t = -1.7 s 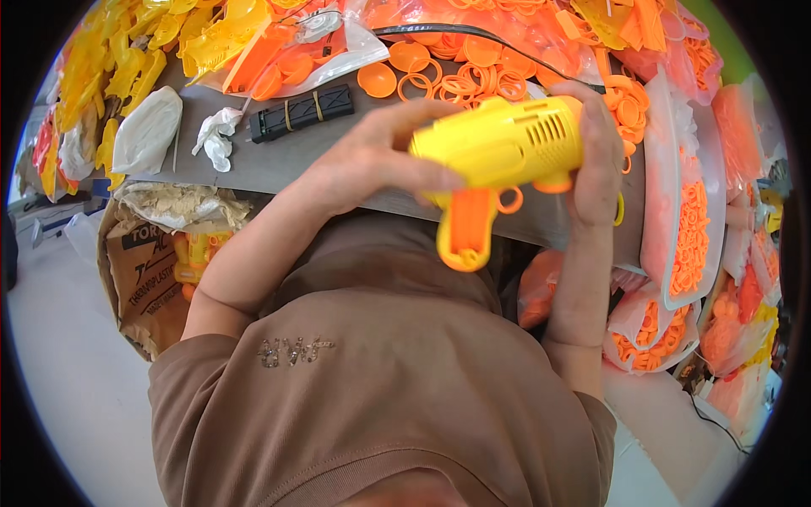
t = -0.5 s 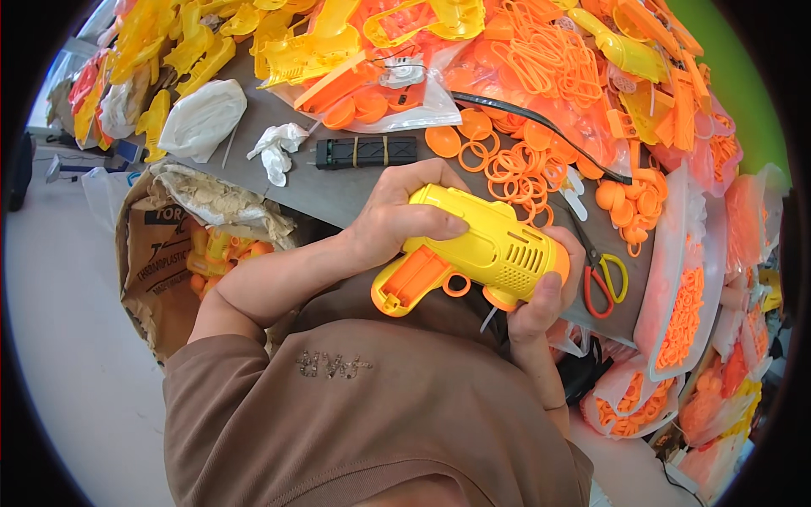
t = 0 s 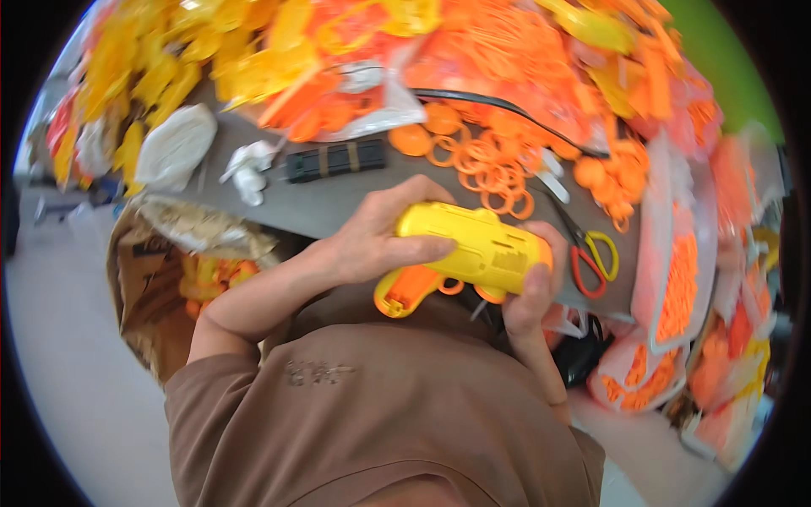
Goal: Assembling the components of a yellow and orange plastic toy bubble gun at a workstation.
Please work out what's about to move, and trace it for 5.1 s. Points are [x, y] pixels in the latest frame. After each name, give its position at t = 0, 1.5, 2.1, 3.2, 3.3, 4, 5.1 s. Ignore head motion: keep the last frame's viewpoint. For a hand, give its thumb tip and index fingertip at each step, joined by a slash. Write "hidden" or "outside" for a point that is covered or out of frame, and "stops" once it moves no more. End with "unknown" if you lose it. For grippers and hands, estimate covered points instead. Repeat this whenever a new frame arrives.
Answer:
yellow and orange toy bubble gun: [469, 250] [497, 213] stops
left hand: [449, 250]/[447, 208] outside outside [533, 381]/[551, 367] [532, 377]/[549, 363] [503, 340]/[524, 329] [493, 354]/[518, 344]
right hand: [540, 265]/[534, 225] [481, 312]/[487, 301] [478, 323]/[484, 313] [519, 310]/[523, 303] [519, 309]/[524, 302] [521, 318]/[556, 309] [517, 323]/[536, 304]

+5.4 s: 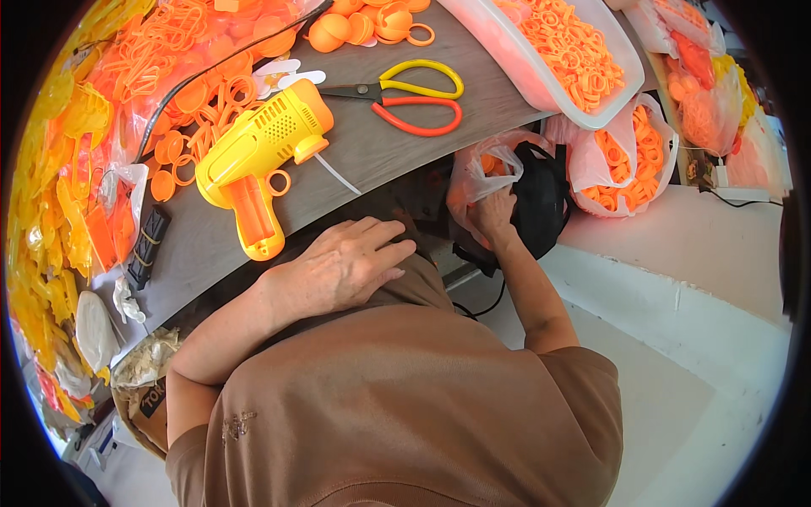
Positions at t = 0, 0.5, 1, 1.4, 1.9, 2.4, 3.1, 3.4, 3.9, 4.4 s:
yellow and orange toy bubble gun: [261, 143] [261, 143] [261, 143] [261, 143] [261, 143] [261, 143] [261, 143] [261, 143] [261, 143] [252, 166]
stack of orange dome caps: hidden hidden [535, 209] [487, 143] [124, 155] [45, 294] [87, 294] [91, 291] stops
left hand: [393, 276]/[409, 248] [388, 281]/[403, 254] [287, 389]/[263, 363] unknown
right hand: [472, 206]/[475, 168] [501, 214]/[502, 184] [526, 212]/[548, 179] [464, 182]/[455, 72] [126, 217]/[80, 148] [46, 299]/[26, 271] [93, 300]/[68, 301] [99, 283]/[71, 292] [95, 285]/[66, 286] [195, 208]/[156, 192]

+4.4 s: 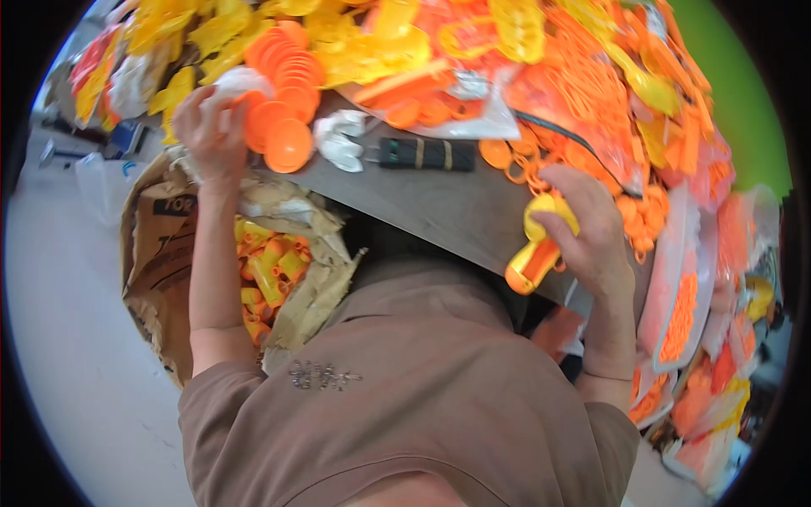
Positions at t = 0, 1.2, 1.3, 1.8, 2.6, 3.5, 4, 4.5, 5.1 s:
yellow and orange toy bubble gun: [546, 226] [547, 227] [541, 233] [529, 240] [534, 313] [508, 244] [519, 242] [522, 261] [527, 262]
single orange dome cap: [251, 117] [404, 162] [477, 196] [509, 218] [475, 297] [454, 223] [483, 224] [487, 239] [494, 244]
left hand: [241, 100]/[230, 100] [407, 157]/[428, 133] [475, 196]/[500, 176] [532, 240]/[532, 186] [520, 238]/[534, 277] [484, 140]/[520, 192] [513, 259]/[517, 202] [545, 152]/[546, 137] [425, 100]/[431, 95]
right hand: [538, 221]/[542, 182] [563, 259]/[590, 223] [554, 263]/[581, 225] [533, 271]/[581, 233] [556, 349]/[571, 302] [582, 262]/[577, 216] [573, 256]/[576, 227] [577, 272]/[581, 248] [588, 274]/[587, 248]

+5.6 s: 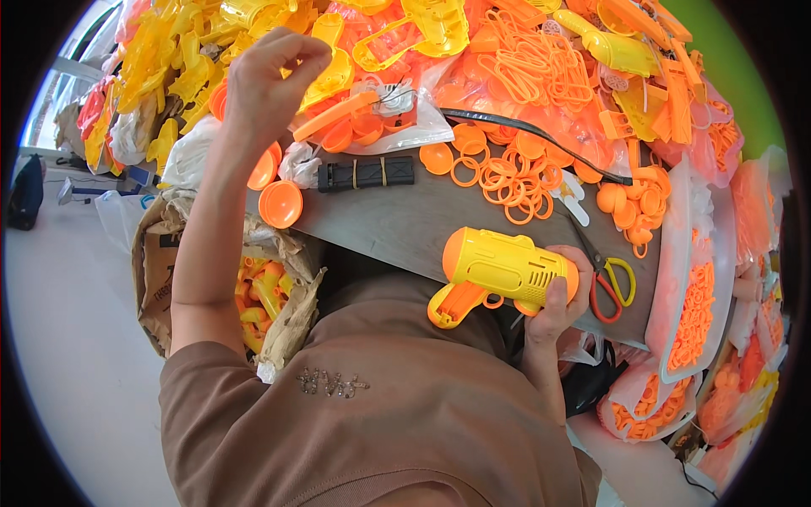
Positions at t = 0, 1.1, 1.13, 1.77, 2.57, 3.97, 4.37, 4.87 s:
yellow and orange toy bubble gun: [507, 269] [508, 265] [508, 265] [505, 265] [505, 265] [505, 264] [507, 265] [476, 259]
single orange dome cap: [452, 253] [454, 249] [454, 250] [451, 252] [450, 253] [454, 248] [455, 249] [435, 256]
orange battery compartment with wired motor: [336, 117] [336, 117] [336, 117] [364, 90] [449, 61] stops
yellow gun shell half: [327, 76] [327, 76] [327, 76] [327, 76] [327, 76] [330, 68] [324, 93] [324, 93]
narrow orange plastic strip: hidden hidden hidden hidden hidden hidden [388, 73] [469, 231]
left hand: [323, 61]/[322, 54] [433, 14]/[412, 17] [430, 18]/[413, 21] [374, 107]/[364, 83] [406, 37]/[393, 31] [332, 112]/[337, 92] [367, 93]/[358, 86] [448, 255]/[429, 233]
right hand: [559, 279]/[563, 250] [559, 278]/[562, 249] [559, 279]/[563, 249] [557, 280]/[560, 250] [556, 280]/[559, 251] [558, 276]/[560, 248] [558, 277]/[561, 250] [499, 262]/[524, 216]

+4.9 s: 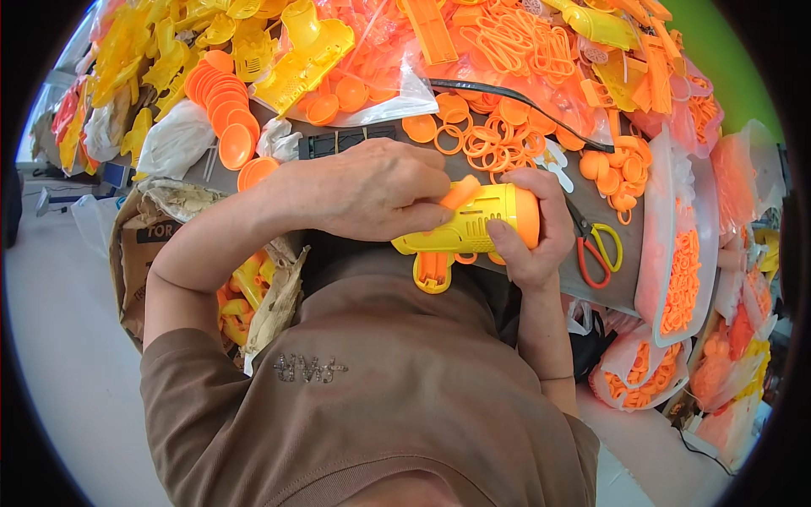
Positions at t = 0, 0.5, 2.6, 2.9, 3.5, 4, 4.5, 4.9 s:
yellow and orange toy bubble gun: [466, 222] [469, 219] [477, 216] [479, 219] [483, 220] [490, 205] stops
single orange dome cap: [422, 225] [398, 233] [413, 211] [418, 213] [423, 208] [430, 194] stops
narrow orange plastic strip: [457, 194] [443, 212] hidden hidden hidden hidden hidden hidden
left hand: [438, 219]/[416, 198] [447, 207]/[476, 188] [445, 259]/[453, 163] [433, 253]/[444, 179] [445, 244]/[452, 180] [455, 228]/[454, 166] [457, 221]/[452, 160] [459, 223]/[454, 160]
right hand: [490, 223]/[512, 177] [499, 212]/[512, 177] [530, 201]/[526, 186] [539, 206]/[530, 189] [541, 228]/[535, 206] [573, 194]/[579, 181] [561, 77]/[560, 54] [561, 75]/[562, 60]

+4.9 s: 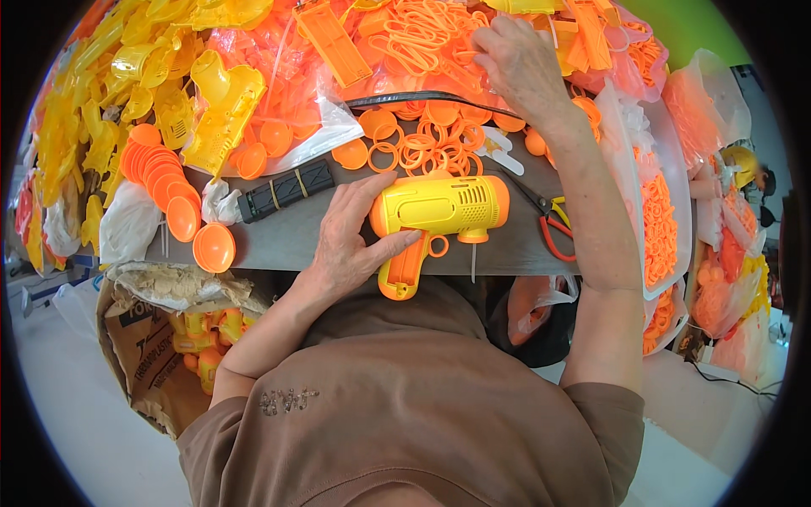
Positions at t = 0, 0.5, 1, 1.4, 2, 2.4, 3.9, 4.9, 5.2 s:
yellow and orange toy bubble gun: [437, 208] [418, 210] [413, 209] [428, 214] [435, 215] [439, 214] [419, 214] stops
orange oval trim ring: [474, 46] [431, 202] [414, 207] [422, 215] [423, 214] [432, 216] [425, 215] stops
clear BUBBLE label plate: [507, 162] [507, 162] [507, 162] [508, 160] [509, 158] [477, 231] [431, 214] stops
left hand: [413, 238]/[392, 176] [414, 236]/[396, 177] [414, 226]/[401, 179] [397, 217]/[390, 180] [376, 209]/[373, 175] [412, 221]/[419, 189] [385, 240]/[406, 218] [375, 244]/[409, 217] [377, 245]/[409, 217]
right hand: [486, 56]/[483, 40] [444, 189]/[435, 174] [445, 211]/[432, 205] [479, 183]/[480, 171] [519, 168]/[528, 163] [499, 230]/[498, 236] [445, 227]/[450, 191] [441, 230]/[447, 198] [446, 237]/[449, 202]

